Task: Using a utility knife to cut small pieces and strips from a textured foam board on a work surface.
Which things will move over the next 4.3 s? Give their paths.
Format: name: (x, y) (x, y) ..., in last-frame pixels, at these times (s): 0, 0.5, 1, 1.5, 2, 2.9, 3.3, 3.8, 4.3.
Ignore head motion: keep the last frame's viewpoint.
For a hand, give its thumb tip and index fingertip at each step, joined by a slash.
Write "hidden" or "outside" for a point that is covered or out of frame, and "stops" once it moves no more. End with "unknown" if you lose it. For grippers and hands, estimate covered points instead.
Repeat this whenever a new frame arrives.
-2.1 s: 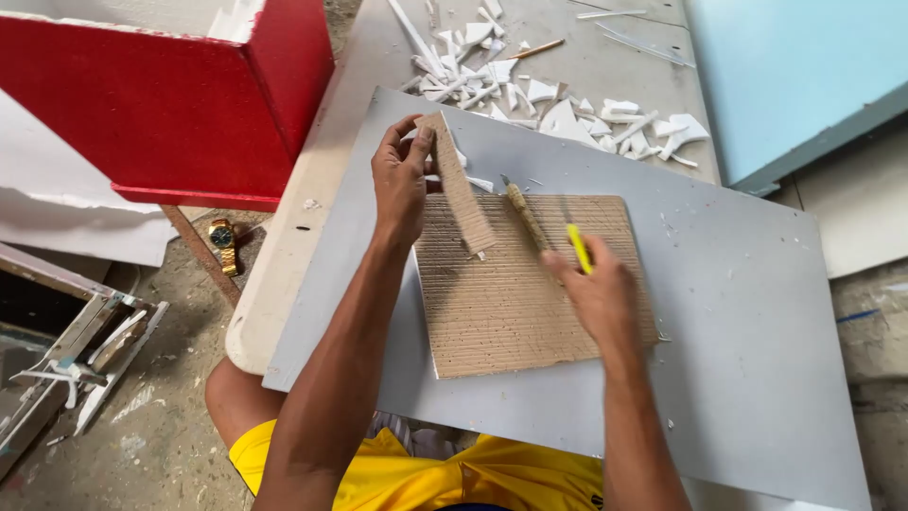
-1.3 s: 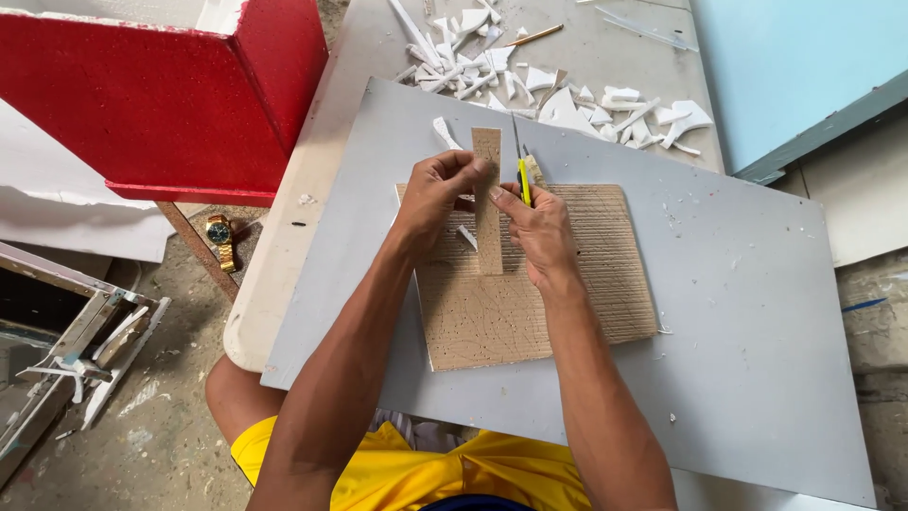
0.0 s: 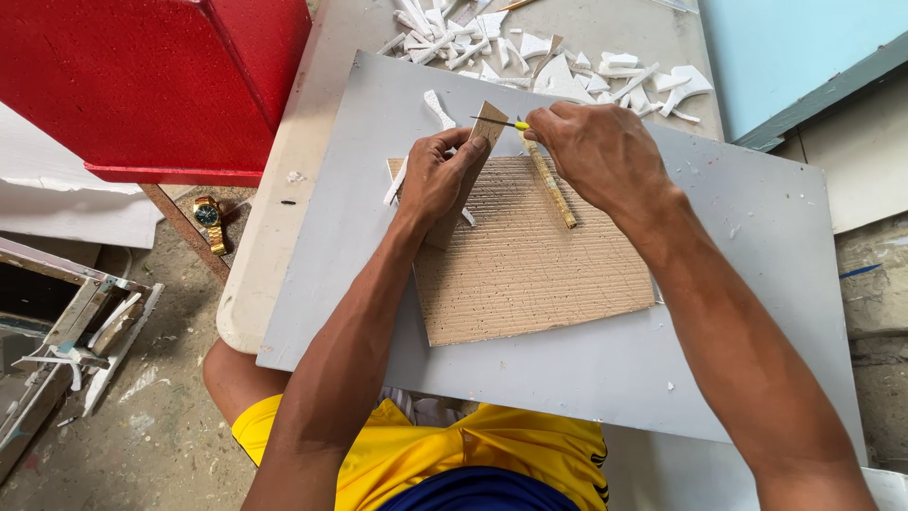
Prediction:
yellow utility knife: (522, 125) (518, 127) (512, 128) (549, 121) (496, 126) (486, 135) (488, 138) (484, 131) (487, 131)
left hand: (484, 138)/(489, 131) (484, 139)/(488, 132) (485, 139)/(488, 134) (457, 126)/(468, 116) stops
right hand: (533, 128)/(548, 136) (534, 131)/(548, 139) (532, 132)/(541, 147) (557, 148)/(548, 126) (506, 149)/(497, 122) (496, 158)/(493, 135) (497, 153)/(491, 138) (493, 140)/(487, 146) (504, 139)/(495, 143)

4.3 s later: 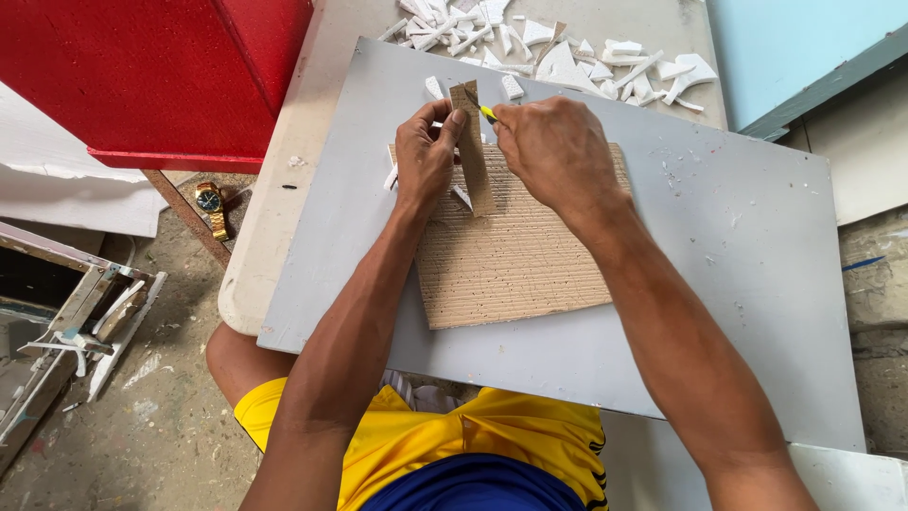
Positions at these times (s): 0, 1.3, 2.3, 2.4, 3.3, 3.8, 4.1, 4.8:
yellow utility knife: (488, 114) (494, 126) (491, 139) (493, 145) (486, 155) (485, 160) (489, 150) (494, 158)
long brown-faced foam strip: (474, 152) (478, 149) (469, 142) (468, 142) (457, 134) (459, 134) (473, 124) (486, 126)
right hand: (505, 122)/(496, 126) (513, 139)/(500, 129) (506, 149)/(498, 146) (506, 155)/(500, 149) (488, 168)/(497, 152) (486, 171)/(497, 157) (494, 162)/(491, 149) (502, 174)/(498, 159)

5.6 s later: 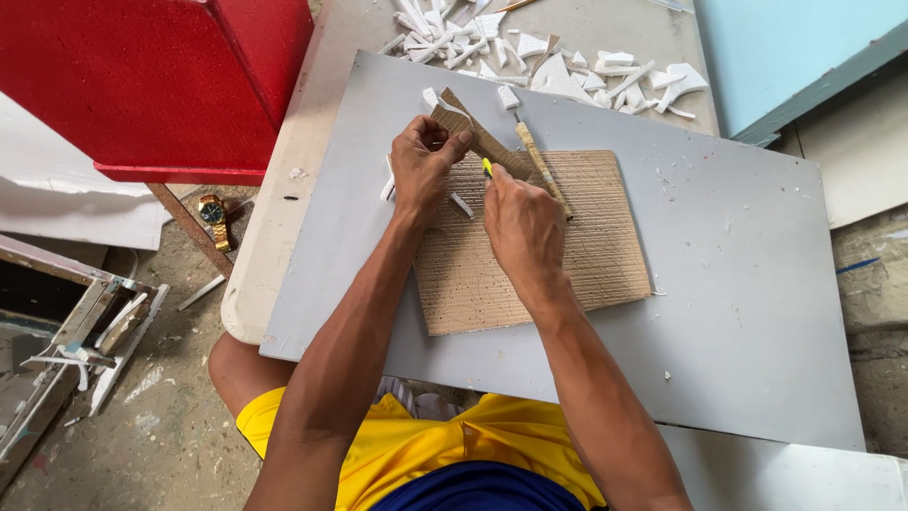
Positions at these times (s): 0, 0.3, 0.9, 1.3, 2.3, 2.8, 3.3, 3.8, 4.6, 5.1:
yellow utility knife: (488, 168) (493, 191) (526, 87) (514, 128) (490, 146) (492, 148) (487, 147) (491, 151) (482, 162) (480, 164)
small pointed brown-faced foam piece: hidden (433, 120) (486, 133) (468, 136) (469, 136) (470, 137) (466, 135) (472, 139) (464, 133) (461, 132)
left hand: (467, 131)/(450, 131) (450, 119)/(421, 104) (496, 136)/(478, 115) (475, 133)/(468, 116) (470, 135)/(465, 122) (473, 137)/(474, 127) (470, 136)/(467, 125) (473, 140)/(467, 129) (464, 134)/(465, 131) (462, 132)/(462, 128)
right hand: (495, 182)/(494, 170) (502, 209)/(498, 194) (534, 97)/(529, 94) (521, 143)/(518, 127) (491, 161)/(496, 145) (496, 163)/(500, 148) (500, 166)/(496, 154) (502, 165)/(496, 151) (480, 176)/(490, 162) (479, 176)/(488, 162)

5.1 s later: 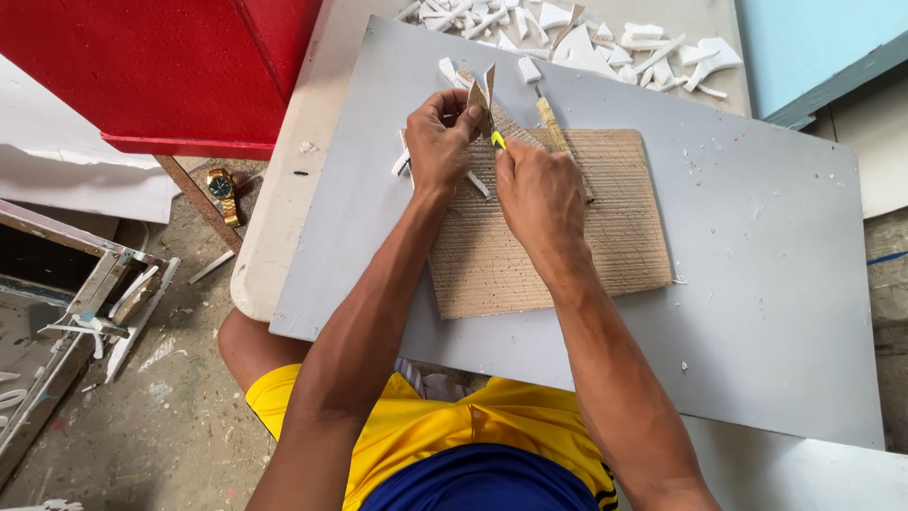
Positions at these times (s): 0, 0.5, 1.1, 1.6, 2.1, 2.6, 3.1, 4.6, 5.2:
yellow utility knife: (498, 141) (498, 146) (511, 158) (521, 164) (550, 170) (538, 167) stops
craft knife with tape-wrapped handle: (555, 132) (555, 132) (555, 132) (555, 132) (555, 132) (557, 126) (591, 78) (505, 120) (508, 118)
left hand: (480, 105)/(480, 101) (479, 105)/(480, 101) (480, 108)/(483, 104) (482, 106)/(484, 104) (473, 96)/(470, 88) (471, 87)/(466, 78) (476, 99)/(469, 83) (459, 90)/(469, 72) (464, 89)/(470, 71)
right hand: (498, 153)/(507, 138) (500, 152)/(506, 163) (506, 160)/(515, 167) (515, 162)/(527, 185) (547, 184)/(555, 166) (558, 145)/(563, 134) (588, 116)/(580, 112) (507, 137)/(518, 101) (513, 135)/(507, 114)

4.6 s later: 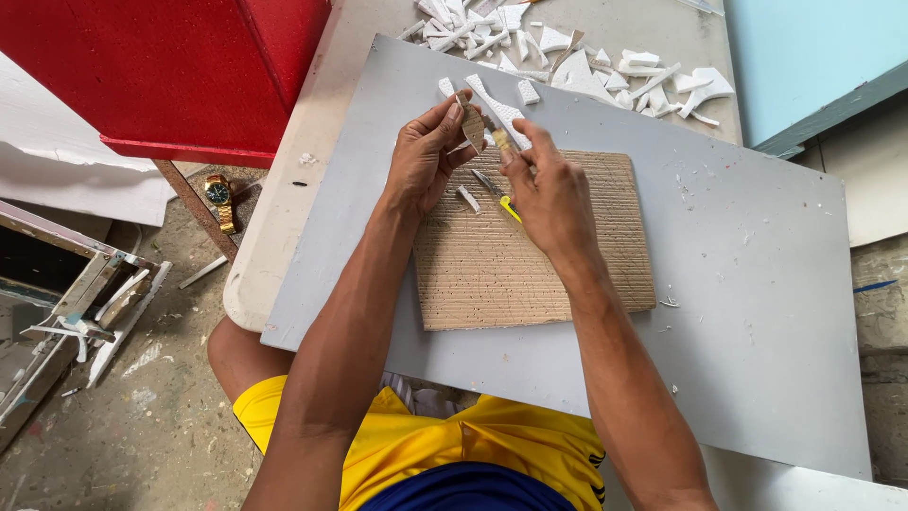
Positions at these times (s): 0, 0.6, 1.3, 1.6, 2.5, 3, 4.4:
craft knife with tape-wrapped handle: (504, 148) (499, 147) (506, 145) (506, 146) (501, 147) (504, 157) (481, 143)
right hand: (505, 158)/(516, 124) (511, 156)/(506, 136) (510, 159)/(503, 134) (510, 160)/(504, 134) (503, 169)/(512, 133) (504, 177)/(513, 143) (488, 185)/(494, 142)

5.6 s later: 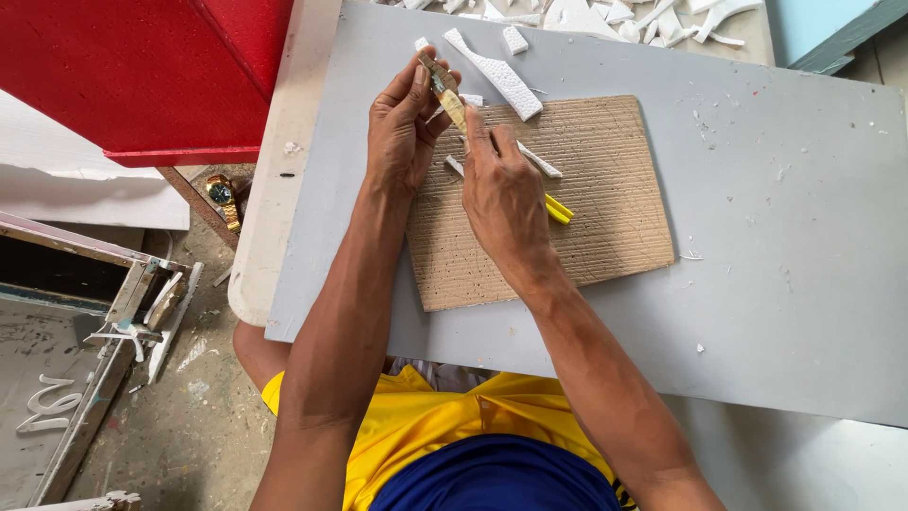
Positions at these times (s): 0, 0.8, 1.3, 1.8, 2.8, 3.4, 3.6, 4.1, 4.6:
craft knife with tape-wrapped handle: (455, 112) (460, 117) (462, 125) (463, 130) (549, 108) (486, 107) (484, 112) stops
right hand: (470, 152)/(474, 105) (475, 156)/(478, 111) (474, 166)/(478, 121) (469, 173)/(478, 127) (555, 139)/(563, 105) (492, 132)/(498, 107) (493, 133)/(499, 110) stops

